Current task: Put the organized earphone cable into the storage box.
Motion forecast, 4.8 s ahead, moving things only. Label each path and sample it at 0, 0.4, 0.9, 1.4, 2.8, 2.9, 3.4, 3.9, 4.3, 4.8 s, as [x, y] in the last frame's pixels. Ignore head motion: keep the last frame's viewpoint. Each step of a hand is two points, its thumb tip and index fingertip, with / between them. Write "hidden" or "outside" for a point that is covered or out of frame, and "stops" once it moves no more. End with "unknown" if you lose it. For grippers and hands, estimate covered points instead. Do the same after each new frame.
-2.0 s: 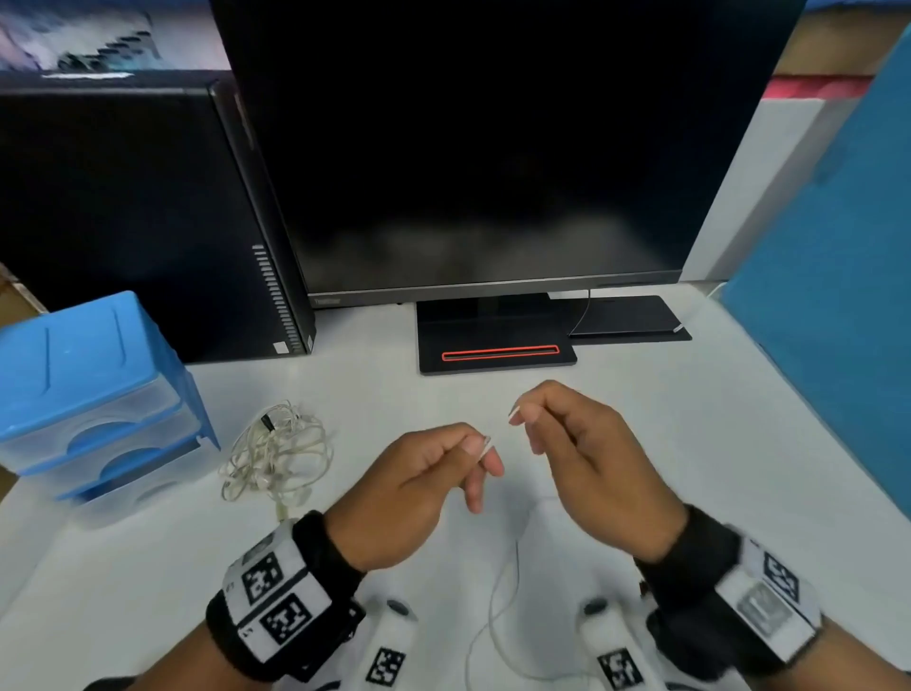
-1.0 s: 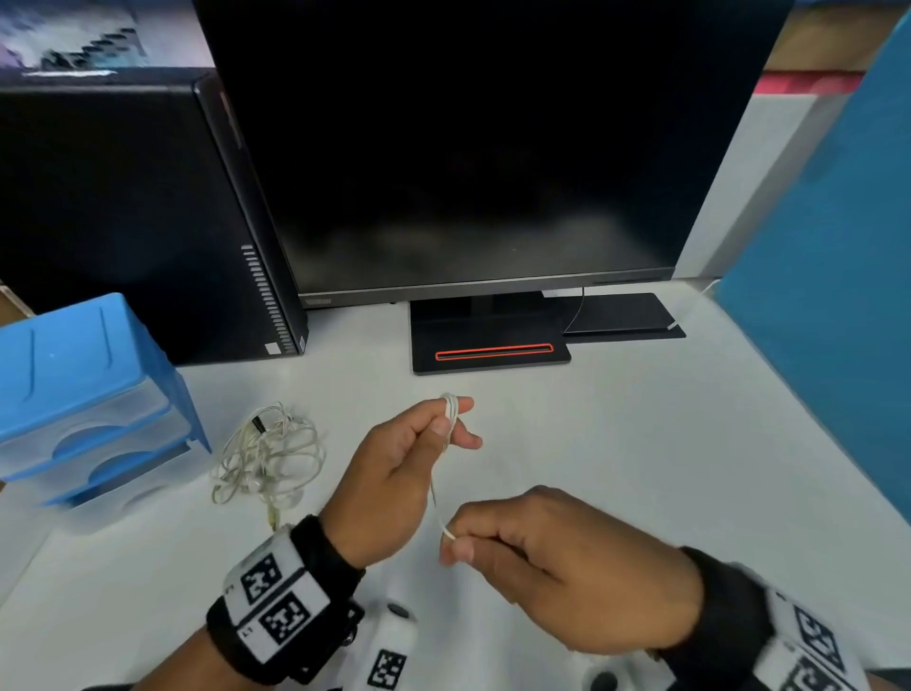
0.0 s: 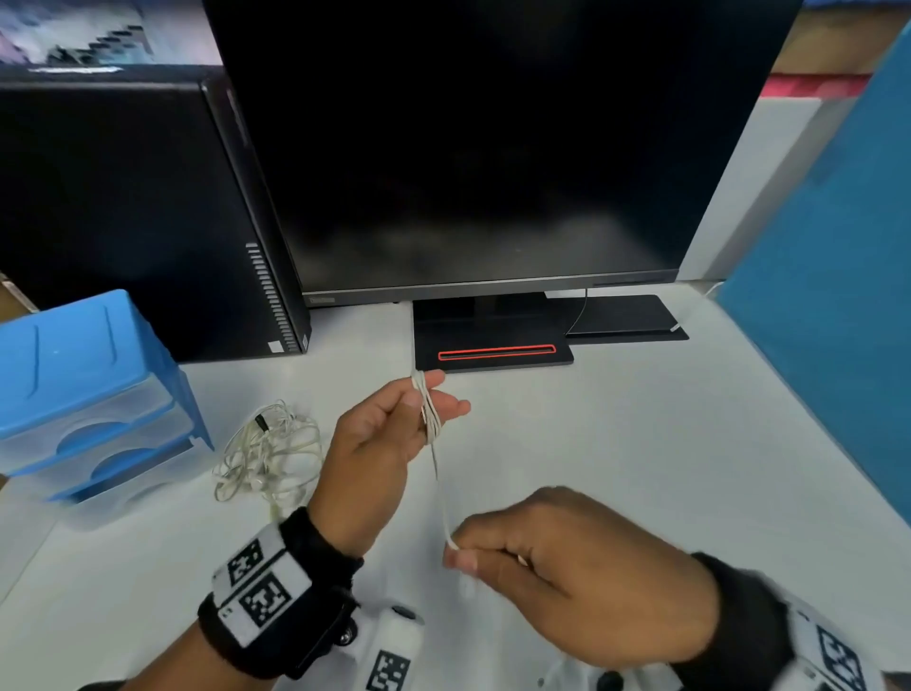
thin white earphones: [428, 410] [479, 443] [421, 407] [501, 472] [465, 485] [464, 491] [471, 496] [496, 489] [475, 480] [481, 474]
left hand: [410, 390]/[447, 387] [462, 444]/[483, 469] [402, 388]/[434, 377] [491, 457]/[506, 509] [472, 443]/[468, 484] [482, 445]/[467, 489] [471, 446]/[479, 483] [485, 454]/[478, 501] [472, 440]/[474, 473] [480, 448]/[479, 474]
right hand: [459, 550]/[498, 580] [542, 414]/[523, 439] [449, 528]/[432, 538] [509, 424]/[512, 435] [486, 459]/[477, 463] [489, 455]/[477, 455] [487, 461]/[478, 466] [477, 483]/[480, 461] [501, 452]/[486, 443] [459, 496]/[479, 471]

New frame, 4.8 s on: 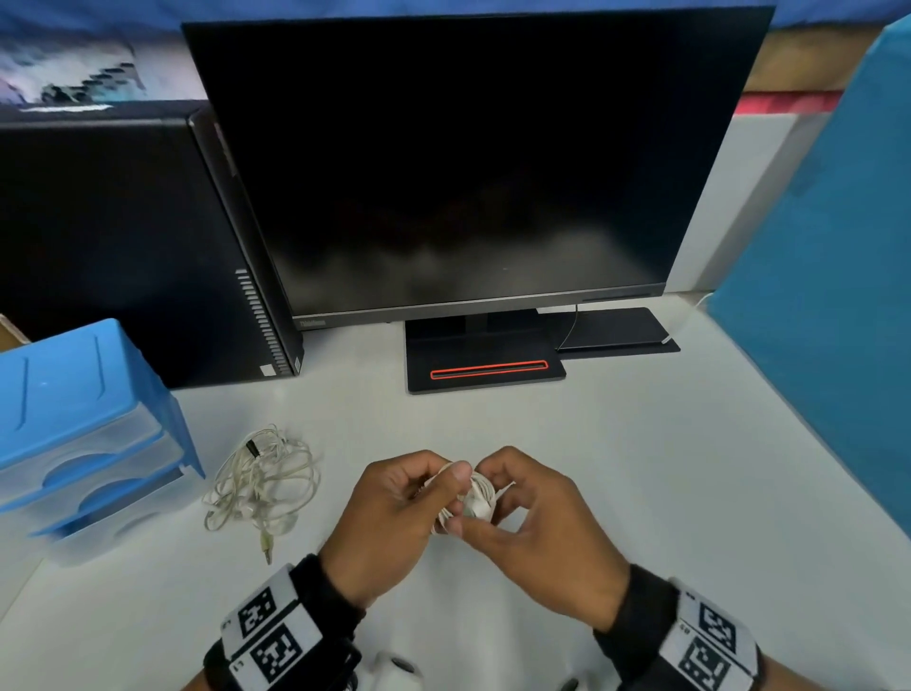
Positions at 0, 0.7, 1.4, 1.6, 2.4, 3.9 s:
thin white earphones: [470, 497] [481, 506] [470, 508] [471, 509] [476, 508] [494, 442]
left hand: [468, 471]/[468, 497] [492, 492]/[501, 517] [468, 477]/[474, 513] [454, 470]/[462, 509] [462, 469]/[473, 495] [490, 441]/[490, 434]
right hand: [448, 521]/[467, 494] [482, 515]/[477, 516] [467, 507]/[474, 499] [470, 516]/[462, 481] [484, 471]/[472, 457] [488, 425]/[488, 429]

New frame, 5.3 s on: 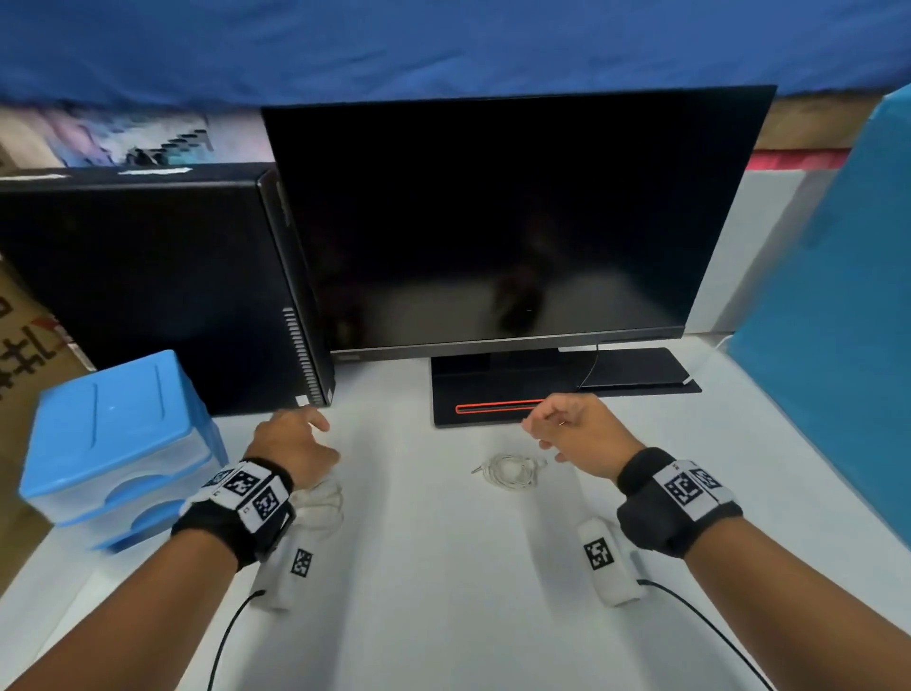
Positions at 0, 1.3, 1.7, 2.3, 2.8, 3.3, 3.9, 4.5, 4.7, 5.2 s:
white wired earphones: [316, 506] [486, 522] [452, 565] [453, 478] [485, 566] [484, 530] [488, 477] [481, 525] [498, 568] [490, 563]
off-white earphones with black band: [320, 502] [506, 541] [455, 572] [472, 472] [497, 545] [508, 515] [526, 471] [524, 495] [523, 505] [526, 541]
left hand: [337, 455]/[328, 434] [434, 436]/[411, 485] [466, 475]/[463, 537] [338, 409]/[344, 454] [493, 529]/[500, 486] [439, 423]/[441, 515] [418, 447]/[362, 452] [427, 417]/[410, 489] [519, 541]/[518, 528] [505, 542]/[488, 529]
right hand: [524, 420]/[529, 429] [495, 498]/[491, 508] [473, 505]/[464, 523] [593, 416]/[567, 443] [505, 511]/[488, 479] [555, 425]/[546, 477] [595, 387]/[615, 502] [571, 416]/[542, 470] [590, 401]/[513, 461] [519, 523]/[554, 552]

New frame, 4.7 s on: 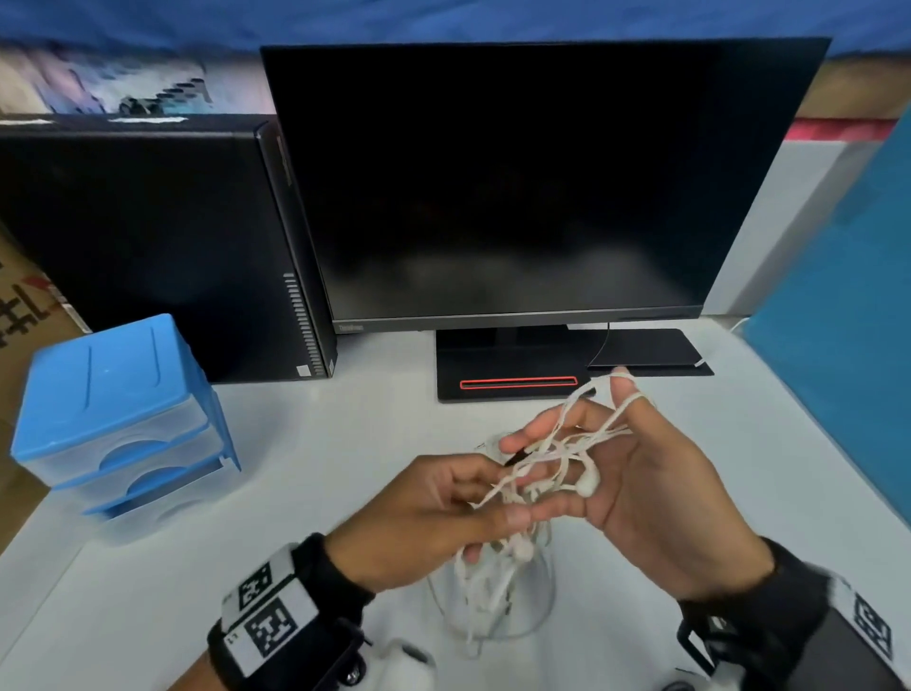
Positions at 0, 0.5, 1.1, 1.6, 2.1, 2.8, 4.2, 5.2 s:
white wired earphones: [505, 549] [496, 542] [487, 512] [555, 521] [469, 553] [484, 573] [464, 564] [460, 546]
off-white earphones with black band: [534, 484] [535, 521] [569, 473] [580, 493] [543, 540] [535, 550] [519, 528] [517, 501]
left hand: [527, 521]/[526, 508] [513, 521]/[495, 508] [440, 401]/[471, 476] [512, 523]/[534, 435] [430, 395]/[445, 428] [492, 471]/[501, 479] [461, 456]/[448, 473] [485, 450]/[481, 435]
right hand: [610, 378]/[524, 439] [528, 502]/[565, 534] [673, 365]/[621, 421] [606, 387]/[549, 419] [538, 535]/[547, 507] [520, 500]/[533, 471] [545, 479]/[527, 473] [560, 442]/[554, 491]

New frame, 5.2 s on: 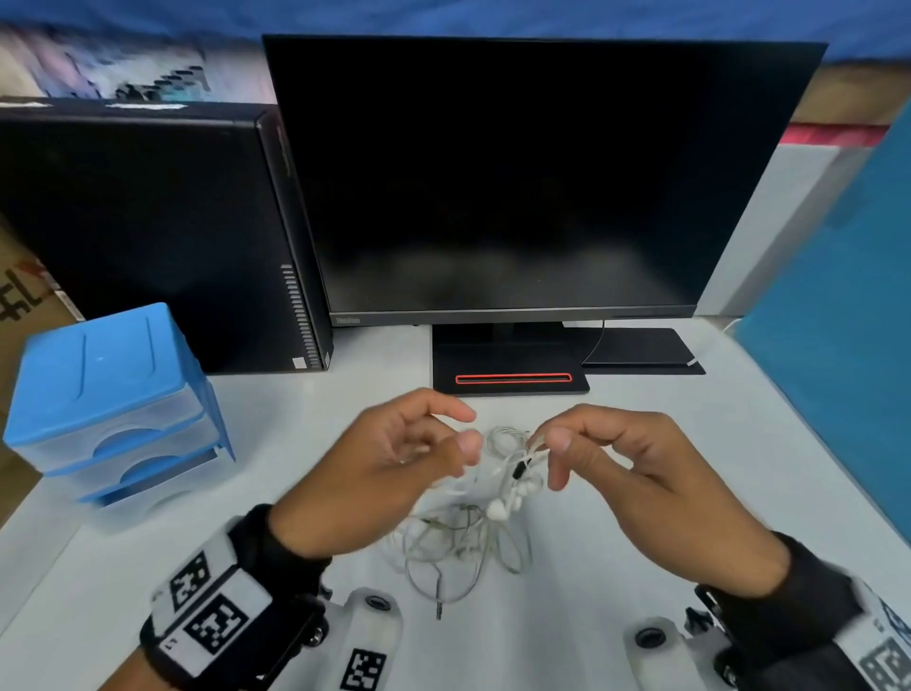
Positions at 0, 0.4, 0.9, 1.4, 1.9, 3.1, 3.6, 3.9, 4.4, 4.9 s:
white wired earphones: [455, 534] [477, 554] [463, 530] [451, 525] [363, 407] [342, 489] [455, 499] [422, 503] [358, 397] hidden
off-white earphones with black band: [512, 492] [517, 518] [516, 474] [612, 492] [566, 476] [653, 522] [681, 525] [685, 471] [703, 424] hidden
left hand: [482, 441]/[478, 426] [518, 492]/[525, 477] [471, 463]/[480, 468] [442, 416]/[457, 421] [256, 298]/[311, 323] [274, 364]/[310, 378] [492, 499]/[502, 464] [462, 461]/[460, 474] [318, 340]/[342, 361] unknown
right hand: [555, 434]/[548, 481] [536, 448]/[526, 475] [556, 420]/[555, 450] [637, 376]/[653, 447] [642, 491]/[653, 495] [450, 549]/[442, 507] [474, 462]/[472, 484] [674, 364]/[672, 394] [832, 305]/[811, 335] unknown

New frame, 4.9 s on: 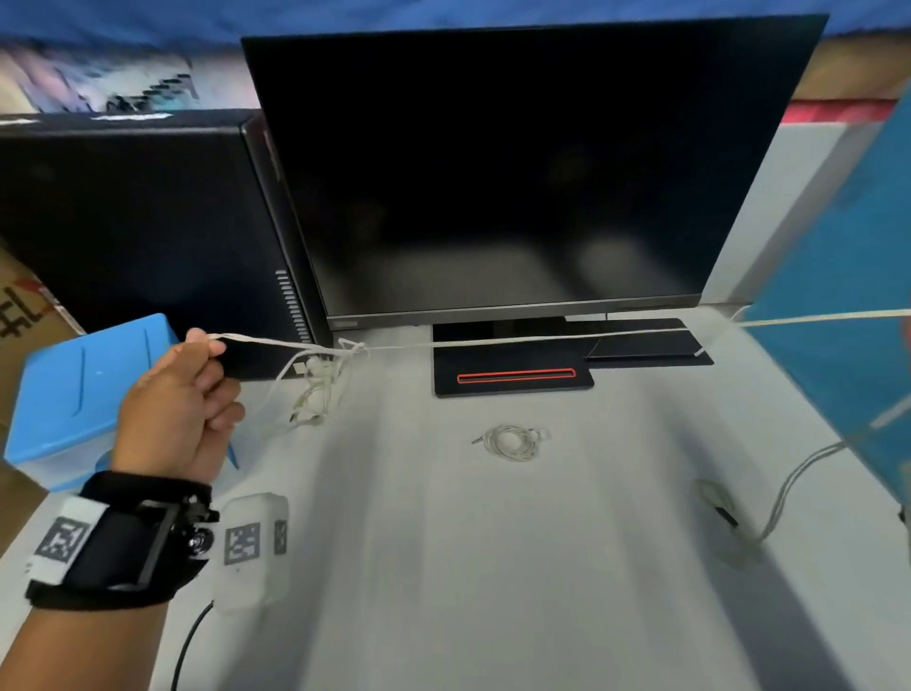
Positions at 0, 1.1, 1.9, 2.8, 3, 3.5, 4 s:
white wired earphones: hidden [421, 459] [475, 527] [369, 548] [351, 516] [371, 500] [450, 359]
off-white earphones with black band: hidden [596, 524] [671, 501] [643, 516] [613, 552] stops

